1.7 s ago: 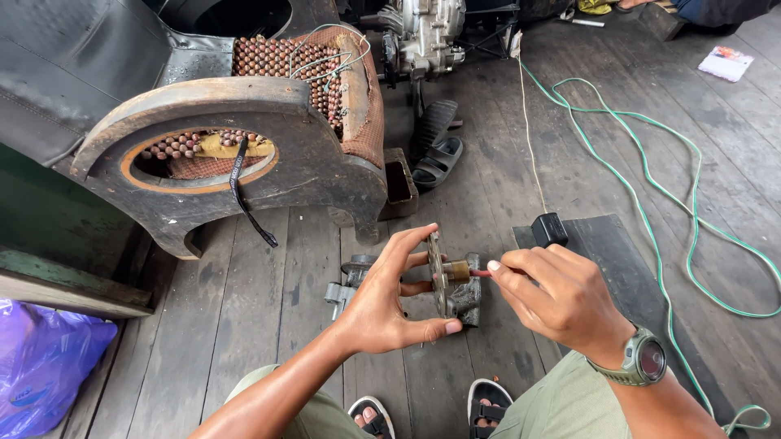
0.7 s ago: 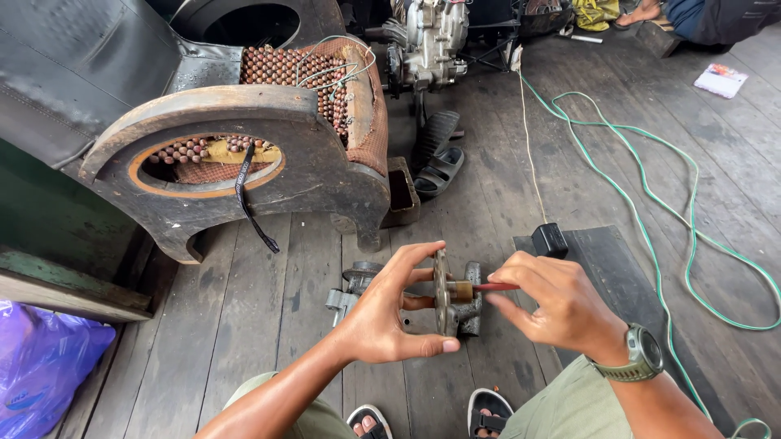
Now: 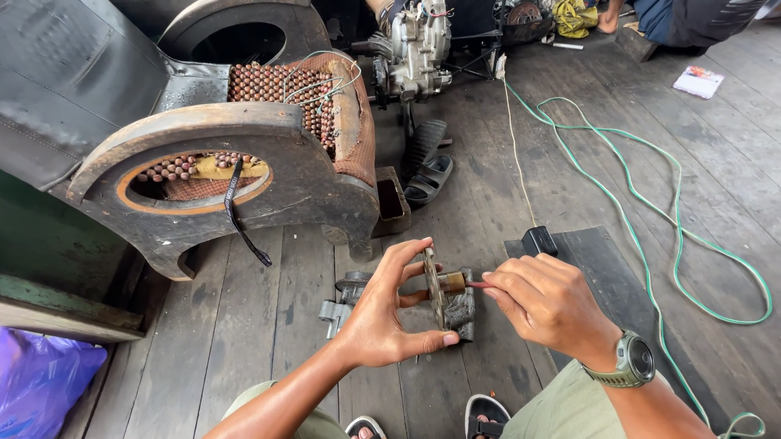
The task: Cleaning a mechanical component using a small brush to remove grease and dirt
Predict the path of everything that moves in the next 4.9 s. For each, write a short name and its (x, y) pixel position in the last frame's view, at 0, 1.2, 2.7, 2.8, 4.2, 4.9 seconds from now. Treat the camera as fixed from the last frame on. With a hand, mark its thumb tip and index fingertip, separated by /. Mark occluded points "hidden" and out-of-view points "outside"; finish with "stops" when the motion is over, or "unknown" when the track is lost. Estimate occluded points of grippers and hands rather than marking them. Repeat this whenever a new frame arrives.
round metal flange with brass-colored hub: (439, 287) (453, 282) (424, 276) (425, 277) (396, 262) (418, 283)
small red-handled wire brush: (483, 284) (506, 276) (492, 267) (493, 266) (544, 221) (507, 254)
left hand: (449, 342)/(430, 244) (463, 338)/(448, 243) (444, 328)/(415, 233) (440, 330)/(416, 236) (414, 302)/(376, 222) (436, 330)/(405, 246)
right hand: (490, 288)/(489, 279) (517, 273)/(516, 271) (503, 269)/(513, 247) (505, 272)/(517, 245) (538, 231)/(535, 217) (506, 260)/(503, 252)

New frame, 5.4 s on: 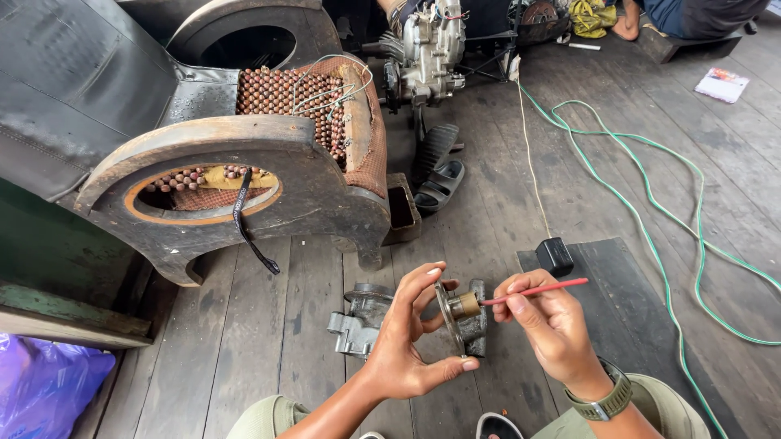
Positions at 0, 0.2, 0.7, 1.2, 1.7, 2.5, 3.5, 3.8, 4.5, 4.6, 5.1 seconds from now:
round metal flange with brass-colored hub: (453, 313) (456, 312) (458, 310) (454, 314) (450, 320) (451, 319) (462, 329) (450, 323) (445, 318) (429, 306) (446, 323)
small red-handled wire brush: (522, 294) (534, 294) (539, 296) (535, 303) (525, 300) (530, 310) (530, 304) (528, 309) (558, 287) (592, 272) (543, 296)
left hand: (470, 366)/(441, 273) (474, 371)/(440, 269) (472, 366)/(438, 268) (460, 366)/(432, 260) (455, 369)/(442, 271) (456, 362)/(438, 271) (477, 389)/(454, 287) (457, 370)/(437, 272) (455, 370)/(434, 273) (444, 352)/(410, 261) (462, 375)/(434, 279)
right hand: (516, 303)/(511, 296) (526, 305)/(520, 295) (536, 305)/(528, 297) (528, 309)/(524, 300) (514, 312)/(510, 300) (516, 318)/(516, 315) (524, 306)/(523, 302) (517, 321)/(515, 308) (565, 280)/(556, 286) (602, 266)/(589, 270) (539, 299)/(532, 293)

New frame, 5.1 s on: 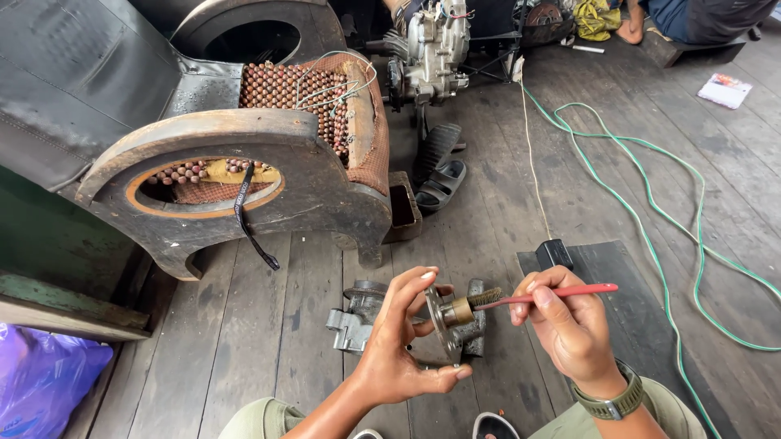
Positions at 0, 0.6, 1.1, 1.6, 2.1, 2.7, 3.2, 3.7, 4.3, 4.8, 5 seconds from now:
round metal flange with brass-colored hub: (447, 320) (449, 323) (436, 314) (455, 327) (436, 311) (454, 323) (455, 322) (434, 308) stops
small red-handled wire brush: (543, 295) (519, 304) (579, 276) (512, 309) (559, 280) (523, 307) (528, 306) (544, 291) (537, 293) (530, 290) (529, 296)
left hand: (461, 372)/(436, 276) (466, 378)/(443, 286) (456, 364)/(422, 274) (471, 380)/(449, 287) (455, 361)/(427, 274) (469, 377)/(448, 288) (470, 378)/(446, 290) (451, 365)/(416, 261) (448, 366)/(417, 259) (450, 365)/(418, 266) (456, 364)/(427, 267)
right hand: (539, 297)/(532, 291) (510, 309)/(502, 307) (588, 269)/(581, 274) (503, 315)/(495, 315) (566, 279)/(560, 279) (514, 311)/(506, 313) (523, 309)/(514, 312) (552, 291)/(544, 283) (538, 301)/(531, 289) (532, 296)/(525, 287) (527, 300)/(522, 293)

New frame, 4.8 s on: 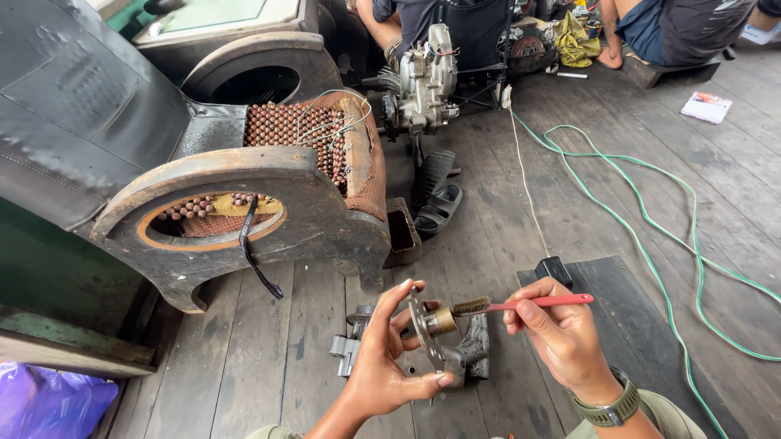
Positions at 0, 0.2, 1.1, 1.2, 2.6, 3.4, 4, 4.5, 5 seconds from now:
round metal flange with brass-colored hub: (430, 326) (432, 327) (452, 334) (451, 334) (435, 327) (454, 336) stops
small red-handled wire brush: (522, 305) (521, 311) (521, 319) (525, 318) (566, 286) (519, 320) (525, 316) (541, 310) (534, 315)
left hand: (448, 381)/(413, 285) (453, 379)/(421, 286) (471, 390)/(445, 300) (471, 389)/(444, 302) (457, 380)/(424, 295) (471, 390)/(448, 308) (464, 387)/(436, 299) (470, 388)/(437, 298) (459, 390)/(429, 281)
right hand: (524, 310)/(518, 302) (520, 314)/(515, 307) (523, 320)/(511, 321) (533, 314)/(522, 319) (582, 284)/(577, 284) (517, 323)/(515, 325) (530, 315)/(530, 315) (551, 307)/(549, 308) (536, 321)/(531, 311)

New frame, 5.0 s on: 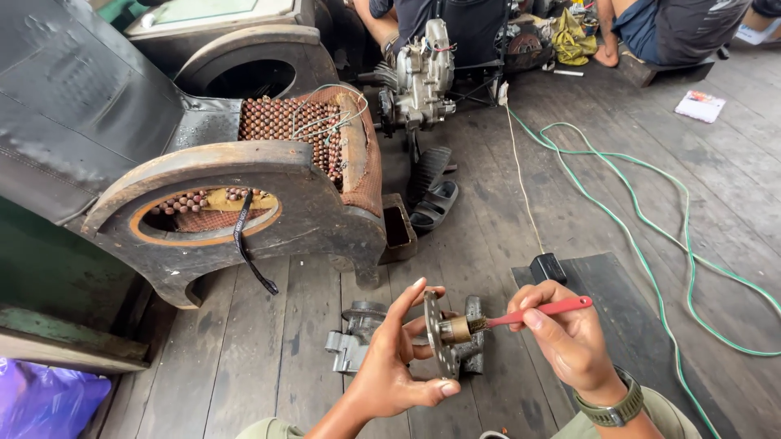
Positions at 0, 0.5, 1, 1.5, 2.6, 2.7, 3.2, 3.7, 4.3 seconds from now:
small red-handled wire brush: (528, 315) (542, 306) (515, 319) (531, 305) (516, 308) (514, 308) (515, 303) (523, 301) (512, 306)
left hand: (454, 389)/(425, 280) (446, 386)/(423, 284) (454, 384)/(426, 283) (452, 381)/(421, 281) (438, 364)/(420, 278) (444, 367)/(424, 280) (456, 385)/(425, 279) (465, 391)/(429, 279) (459, 387)/(431, 280)
right hand: (531, 320)/(526, 310) (553, 309)/(547, 299) (514, 327)/(504, 318) (551, 309)/(546, 296) (523, 316)/(531, 299) (522, 315)/(528, 297) (529, 310)/(531, 291) (532, 309)/(537, 289) (521, 313)/(524, 297)

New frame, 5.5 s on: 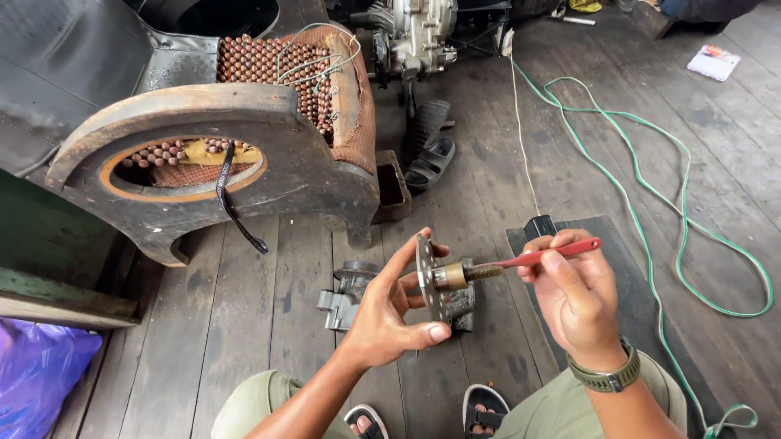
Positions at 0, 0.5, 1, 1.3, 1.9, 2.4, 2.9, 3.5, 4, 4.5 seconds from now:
round metal flange with brass-colored hub: (437, 279) (440, 281) (435, 281) (439, 282) (447, 293) (440, 291) (449, 298) (442, 299) (451, 304) (441, 301)
small red-handled wire brush: (532, 259) (520, 264) (519, 273) (522, 277) (536, 272) (534, 270) (532, 279) (529, 279) (522, 287) (539, 276)
left hand: (444, 333)/(428, 233) (448, 335)/(436, 241) (438, 320)/(431, 235) (452, 340)/(426, 232) (459, 356)/(434, 242) (457, 353)/(428, 239) (464, 358)/(437, 252) (458, 354)/(430, 255) (466, 361)/(438, 263) (459, 354)/(428, 257)
right hand: (552, 262)/(555, 244) (527, 273)/(534, 254) (520, 284)/(536, 268) (520, 284)/(538, 273) (548, 278)/(550, 263) (550, 273)/(551, 261) (540, 279)/(544, 270) (539, 278)/(543, 272) (526, 285)/(529, 281) (555, 270)/(557, 267)

